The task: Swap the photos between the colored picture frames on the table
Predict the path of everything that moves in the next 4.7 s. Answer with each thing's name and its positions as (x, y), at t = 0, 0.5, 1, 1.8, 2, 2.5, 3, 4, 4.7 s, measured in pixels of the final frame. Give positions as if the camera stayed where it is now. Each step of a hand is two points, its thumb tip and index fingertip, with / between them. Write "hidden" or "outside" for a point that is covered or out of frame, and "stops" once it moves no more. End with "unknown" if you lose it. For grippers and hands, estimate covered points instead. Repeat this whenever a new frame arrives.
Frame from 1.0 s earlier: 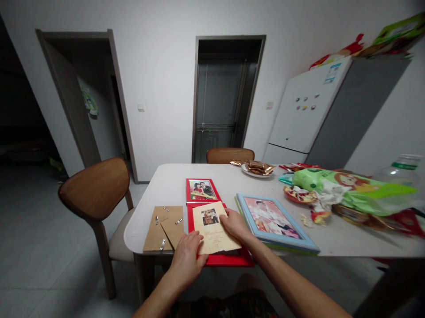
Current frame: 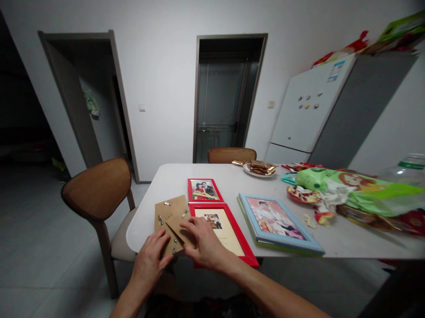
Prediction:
red picture frame: (219, 233) (219, 233) (217, 232) (218, 232) (218, 232) (216, 232) (215, 233) (214, 232) (229, 217)
brown frame backing board: (173, 223) (217, 233) (217, 230) (216, 230) (217, 231) (215, 231) (213, 229) (212, 232) (247, 213)
left hand: (169, 252)/(171, 238) (215, 257)/(216, 248) (218, 266)/(213, 245) (217, 266)/(212, 245) (217, 266)/(211, 245) (217, 266)/(211, 245) (214, 268)/(209, 247) (214, 271)/(207, 242) (224, 238)/(215, 228)
right hand: (188, 246)/(181, 227) (237, 251)/(228, 237) (230, 240)/(224, 231) (227, 230)/(223, 223) (222, 248)/(215, 246) (223, 256)/(215, 253) (202, 227)/(199, 227) (206, 208)/(207, 208) (236, 231)/(229, 235)

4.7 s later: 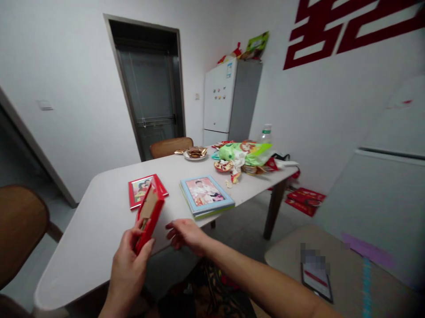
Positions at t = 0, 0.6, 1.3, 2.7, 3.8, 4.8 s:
red picture frame: (149, 216) (194, 183) (206, 188) (203, 191) stops
purple wedding photo: hidden (197, 183) (204, 187) (203, 191) stops
red picture frame: (144, 189) (144, 189) (144, 189) (131, 217) (149, 232) (150, 232)
brown frame backing board: hidden hidden hidden (113, 218) (132, 234) (134, 234)
left hand: (152, 237)/(146, 231) (191, 202)/(184, 196) (182, 209)/(176, 199) (128, 223)/(115, 212) (142, 268)/(139, 252) (142, 267)/(138, 246)
right hand: (170, 222)/(166, 228) (208, 182)/(205, 179) (209, 180)/(207, 173) (149, 215)/(146, 203) (152, 247)/(142, 245) (135, 235)/(135, 235)

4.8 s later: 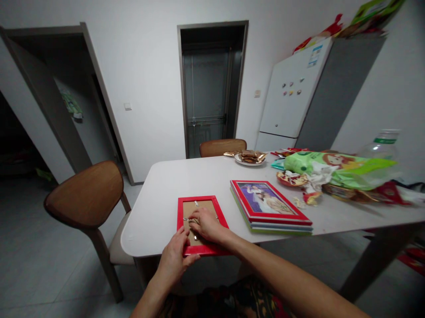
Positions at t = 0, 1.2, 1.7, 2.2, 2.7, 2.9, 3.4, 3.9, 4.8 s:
photo of couple in red dress and dark suit: (204, 182) (204, 182) (204, 182) (204, 182) (204, 182) (204, 220) (206, 215) (177, 212) (178, 224)
brown frame backing board: (202, 223) (201, 224) (204, 223) (203, 219) (161, 222) (155, 227) (149, 232) stops
left hand: (197, 254)/(193, 234) (200, 256)/(196, 245) (198, 256)/(195, 243) (199, 249)/(196, 232) (152, 226)/(149, 218) (145, 230)/(143, 223) (183, 232)/(181, 218) (170, 216)/(168, 205) (164, 238)/(162, 229)
right hand: (191, 223)/(190, 222) (205, 214)/(200, 208) (214, 213)/(212, 215) (208, 222)/(206, 214) (212, 215)/(210, 206) (221, 220)/(221, 212) (223, 212)/(223, 197) (222, 210)/(220, 198) (217, 217)/(214, 208)

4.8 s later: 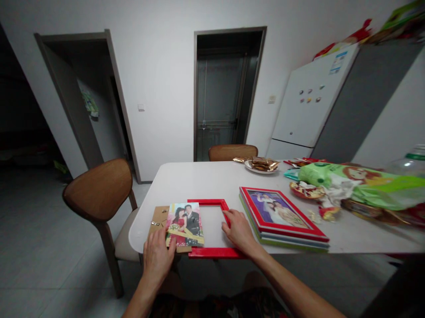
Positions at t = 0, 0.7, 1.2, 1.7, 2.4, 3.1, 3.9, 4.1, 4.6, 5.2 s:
photo of couple in red dress and dark suit: (185, 224) (190, 206) (218, 221) (215, 219) (211, 222) (213, 224) (213, 224) hidden hidden hidden
brown frame backing board: (160, 224) (160, 224) (160, 224) (160, 224) (160, 224) (172, 228) (216, 228) (219, 225) (217, 223) (212, 224)
left hand: (170, 237)/(168, 228) (184, 211)/(185, 205) (198, 228)/(195, 216) (205, 246)/(204, 228) (210, 253)/(208, 232) (164, 256)/(167, 233) (214, 252)/(211, 232) (214, 249)/(211, 232) (213, 256)/(208, 238) (212, 255)/(206, 233)
right hand: (224, 222)/(222, 212) (201, 207)/(201, 197) (230, 215)/(222, 204) (225, 213)/(218, 206) (221, 213)/(217, 209) (185, 233)/(186, 221) (227, 242)/(218, 230) (225, 238)/(218, 226) (222, 232)/(218, 226) (221, 220)/(221, 221)

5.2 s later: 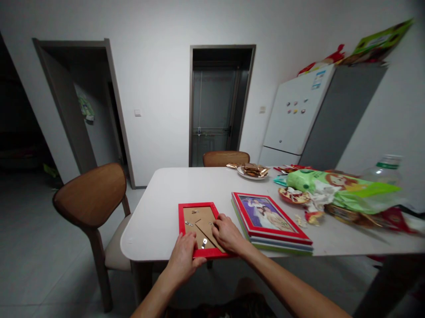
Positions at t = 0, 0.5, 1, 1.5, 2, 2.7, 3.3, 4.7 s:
red picture frame: (268, 216) (268, 216) (268, 216) (268, 216) (268, 216) (268, 216) (268, 216) (214, 207)
red picture frame: (203, 229) (202, 229) (202, 229) (197, 229) (199, 227) (201, 224) (229, 186) (216, 190)
photo of couple in red dress and dark suit: hidden hidden hidden hidden hidden hidden (229, 185) (215, 190)
light blue picture frame with photo: (280, 245) (280, 245) (280, 245) (280, 245) (280, 245) (280, 245) (280, 245) (219, 217)
green picture frame: (280, 250) (280, 250) (280, 250) (280, 250) (280, 250) (280, 250) (280, 250) (220, 225)
left hand: (204, 261)/(199, 239) (203, 261)/(200, 249) (204, 262)/(199, 251) (201, 262)/(195, 249) (200, 262)/(195, 249) (200, 256)/(206, 241) (228, 194)/(210, 183) (201, 203)/(195, 200)
right hand: (214, 226)/(214, 227) (205, 255)/(200, 250) (205, 253)/(202, 253) (185, 224)/(183, 228) (191, 212)/(189, 214) (203, 200)/(201, 201) (243, 192)/(235, 191) unknown

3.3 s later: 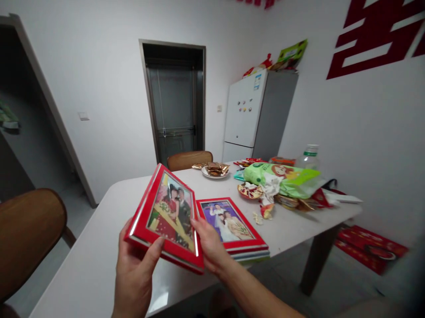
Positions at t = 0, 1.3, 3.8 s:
red picture frame: (227, 223) (174, 226) (171, 231)
light blue picture frame with photo: (249, 254) (181, 235) (177, 238)
green picture frame: (251, 260) (183, 244) (179, 245)
left hand: (161, 237)/(144, 218) (152, 232)/(148, 226) (147, 225)/(146, 222)

